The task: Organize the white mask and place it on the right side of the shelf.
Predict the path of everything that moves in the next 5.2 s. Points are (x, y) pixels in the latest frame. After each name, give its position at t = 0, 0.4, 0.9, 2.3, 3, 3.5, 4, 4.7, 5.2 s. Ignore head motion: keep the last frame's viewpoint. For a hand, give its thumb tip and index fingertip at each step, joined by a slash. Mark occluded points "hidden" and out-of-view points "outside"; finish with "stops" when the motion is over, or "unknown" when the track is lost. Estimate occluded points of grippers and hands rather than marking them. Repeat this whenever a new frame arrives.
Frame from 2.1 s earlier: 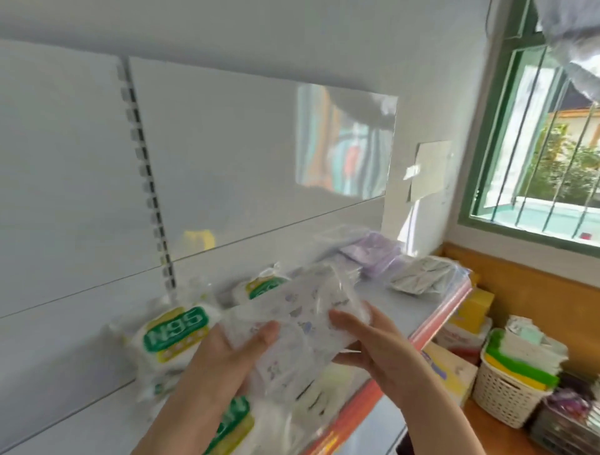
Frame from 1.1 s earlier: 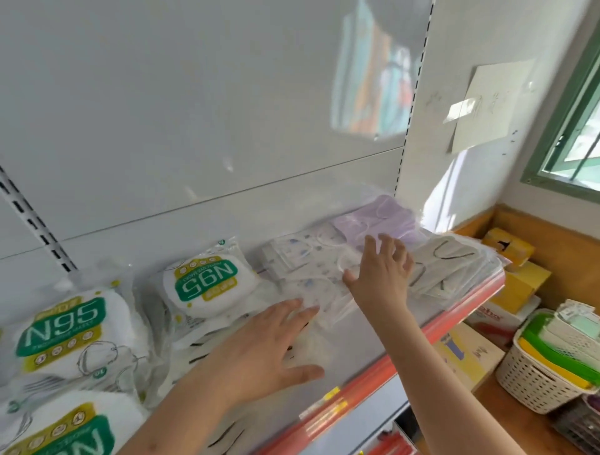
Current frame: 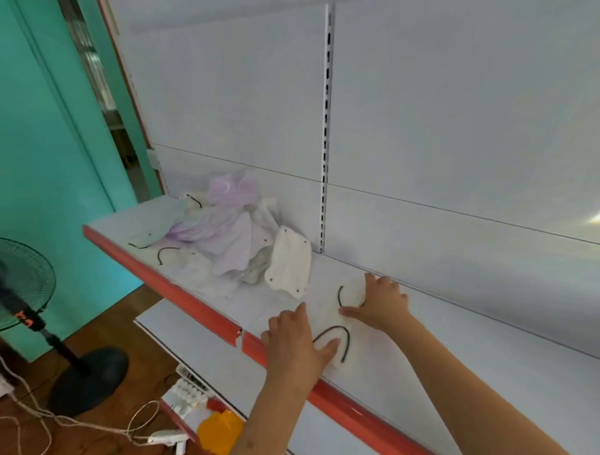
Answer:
stack of white masks with black loops: (341, 326) (341, 327) (395, 307) (176, 240) (66, 263) (98, 250) (108, 245) (164, 246) (169, 238)
white mask with black loops: (173, 256) (173, 256) (173, 256) (173, 256) (168, 261) (181, 229) hidden hidden hidden
bunch of gray masks: (255, 267) (255, 267) (255, 267) hidden hidden hidden hidden (307, 267) (262, 260)
pale lilac mask pack: (234, 246) (234, 246) (234, 246) (234, 246) (234, 246) (234, 246) (223, 231) (301, 210) (237, 224)
left hand: (334, 331)/(304, 299) (285, 285)/(274, 277) (378, 359)/(388, 335) (157, 246)/(162, 249) (60, 257)/(55, 252) (94, 240)/(98, 240) (114, 245)/(107, 235) (171, 249)/(172, 241) (178, 241)/(176, 231)
right hand: (338, 306)/(368, 280) (368, 307)/(382, 308) (406, 284)/(404, 292) (216, 233)/(215, 237) (147, 258)/(152, 243) (150, 225)/(153, 230) (216, 260)/(250, 225) (311, 248)/(327, 276) (287, 244)/(297, 214)

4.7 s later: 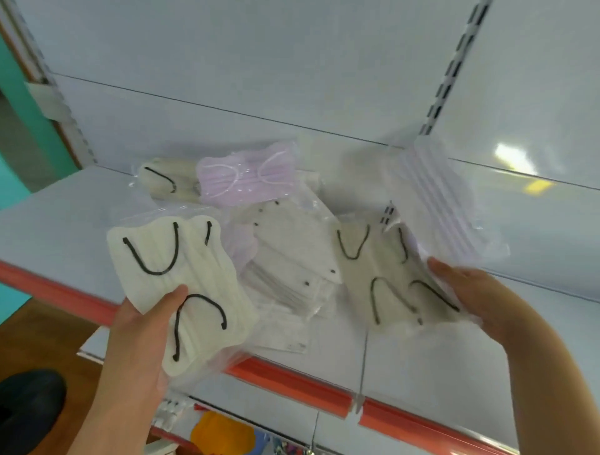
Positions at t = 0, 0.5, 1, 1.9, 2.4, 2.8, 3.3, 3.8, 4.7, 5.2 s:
stack of white masks with black loops: (186, 289) (192, 275) (204, 277) (221, 274) (202, 276) (192, 277) (187, 276) (196, 274) (159, 265) (155, 280)
bunch of gray masks: (394, 274) (372, 289) (367, 229) (455, 297) stops
pale lilac mask pack: (441, 206) (503, 294) stops
bunch of printed masks: hidden hidden hidden (355, 203) (363, 266) stops
small bunch of white masks: hidden hidden hidden (237, 179) (237, 179) (237, 179) (282, 189) (201, 193) (201, 193) (216, 204)
left hand: (187, 284)/(177, 267) (197, 269)/(183, 248) (206, 270)/(193, 254) (222, 266)/(206, 250) (202, 267)/(187, 252) (188, 268)/(174, 256) (187, 267)/(174, 253) (173, 264)/(176, 250) (129, 249)/(142, 244) (143, 267)/(129, 254)
right hand: (425, 256)/(426, 283) (414, 260)/(429, 213) (376, 227)/(381, 240) (382, 229)/(383, 228) (309, 209)/(326, 199) (286, 196)/(299, 203) (282, 213)/(315, 207) (260, 277)/(242, 282) (230, 291)/(208, 290) (221, 200)/(242, 198)

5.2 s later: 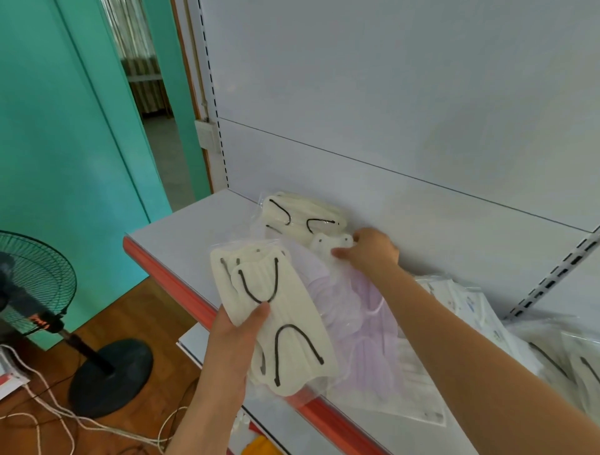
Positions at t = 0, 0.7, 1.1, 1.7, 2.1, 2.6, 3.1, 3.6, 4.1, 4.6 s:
stack of white masks with black loops: (274, 314) (281, 311) (295, 307) (341, 362) (315, 352) (296, 342) (322, 334) (285, 327) (301, 363) (312, 398)
small bunch of white masks: (333, 248) (406, 326) (418, 328) (418, 328) (412, 318) (395, 318) (419, 296) (397, 325) (414, 321) (411, 323)
left hand: (266, 300)/(256, 284) (279, 295)/(269, 278) (297, 293)/(282, 268) (339, 353)/(333, 319) (311, 329)/(306, 307) (304, 319)/(290, 298) (303, 282)/(317, 292) (288, 302)/(274, 288) (304, 332)/(282, 315) (312, 371)/(291, 348)
right hand: (334, 243)/(353, 243) (414, 324)/(396, 284) (465, 348)/(458, 320) (398, 348)/(428, 298) (420, 339)/(423, 310) (383, 336)/(399, 295) (352, 341)/(340, 308) (399, 316)/(395, 304) (413, 332)/(412, 329) (383, 357)/(396, 297)

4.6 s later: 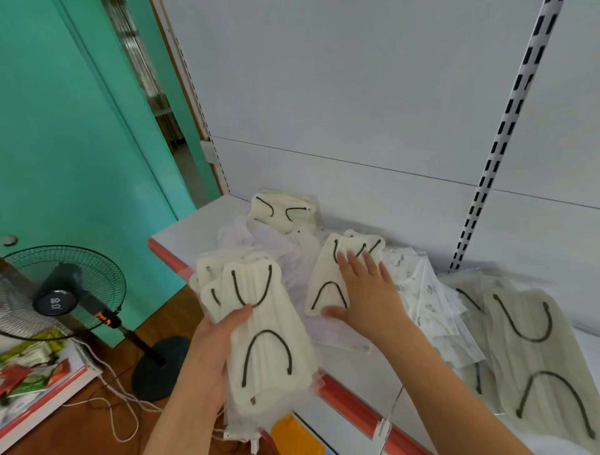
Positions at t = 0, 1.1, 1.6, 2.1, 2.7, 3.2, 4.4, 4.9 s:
stack of white masks with black loops: (259, 328) (249, 346) (245, 331) (198, 264) (175, 223) (180, 230) (217, 222) (225, 232)
small bunch of white masks: (339, 274) (351, 285) hidden hidden hidden hidden hidden hidden
white mask with black loops: (306, 244) (306, 244) (306, 244) (306, 244) hidden hidden (305, 197) (252, 196)
small bunch of white masks: (283, 210) (283, 210) (283, 210) (283, 210) (283, 210) (263, 208) (206, 189) (206, 189)
bunch of lilac masks: (281, 258) (281, 258) (281, 258) (239, 248) (201, 209) (170, 220) stops
left hand: (255, 307)/(247, 297) (243, 328)/(239, 313) (241, 301)/(236, 297) (191, 249)/(191, 248) (171, 214)/(164, 211) (176, 218)/(174, 212) (215, 213)/(216, 201) (226, 220)/(234, 211)
right hand: (323, 303)/(339, 260) (343, 301)/(348, 305) (294, 318)/(271, 302) (229, 256)/(251, 226) (228, 198)/(230, 183) (267, 226)/(272, 216) (309, 176)/(317, 169) (268, 210)/(246, 198)

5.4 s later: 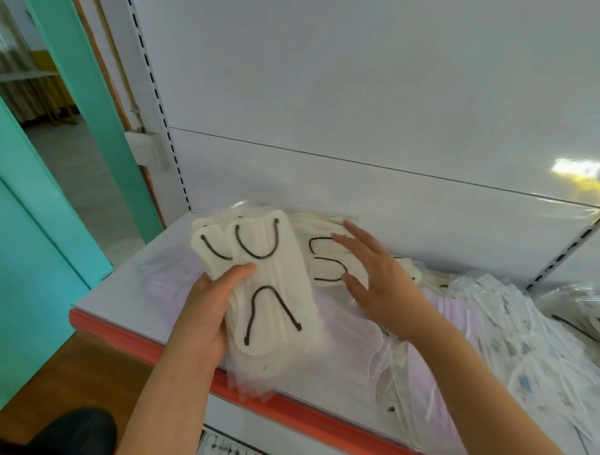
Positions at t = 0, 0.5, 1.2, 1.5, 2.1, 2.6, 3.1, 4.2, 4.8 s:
stack of white masks with black loops: (261, 286) (236, 268) (200, 270) (224, 265) (201, 282) (203, 279) (282, 270) (434, 255) outside
small bunch of white masks: (323, 249) (323, 249) (296, 233) (311, 229) (291, 242) (304, 216) hidden hidden hidden
left hand: (252, 265)/(247, 250) (244, 241)/(247, 233) (189, 250)/(181, 241) (209, 232)/(220, 229) (189, 260)/(179, 248) (194, 259)/(182, 245) (252, 229)/(275, 234) (434, 277)/(425, 242) outside
right hand: (345, 282)/(333, 250) (264, 287)/(253, 264) (312, 234)/(312, 236) (263, 237)/(253, 226) (294, 258)/(312, 245) (309, 220)/(331, 197) (284, 240)/(312, 223) (473, 252)/(497, 192) outside

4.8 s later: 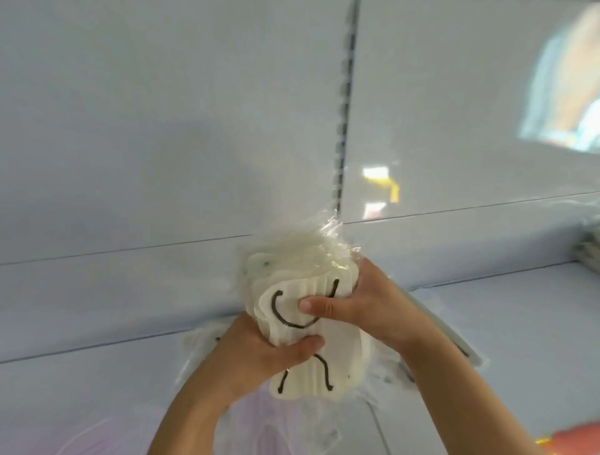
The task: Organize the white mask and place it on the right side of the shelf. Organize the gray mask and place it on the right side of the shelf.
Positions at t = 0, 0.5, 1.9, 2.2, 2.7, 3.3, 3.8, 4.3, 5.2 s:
stack of white masks with black loops: (307, 319) outside outside outside outside outside outside outside hidden
left hand: (333, 344)/(323, 304) outside outside outside outside outside outside outside outside
right hand: (311, 300)/(309, 270) outside outside outside outside outside outside outside outside

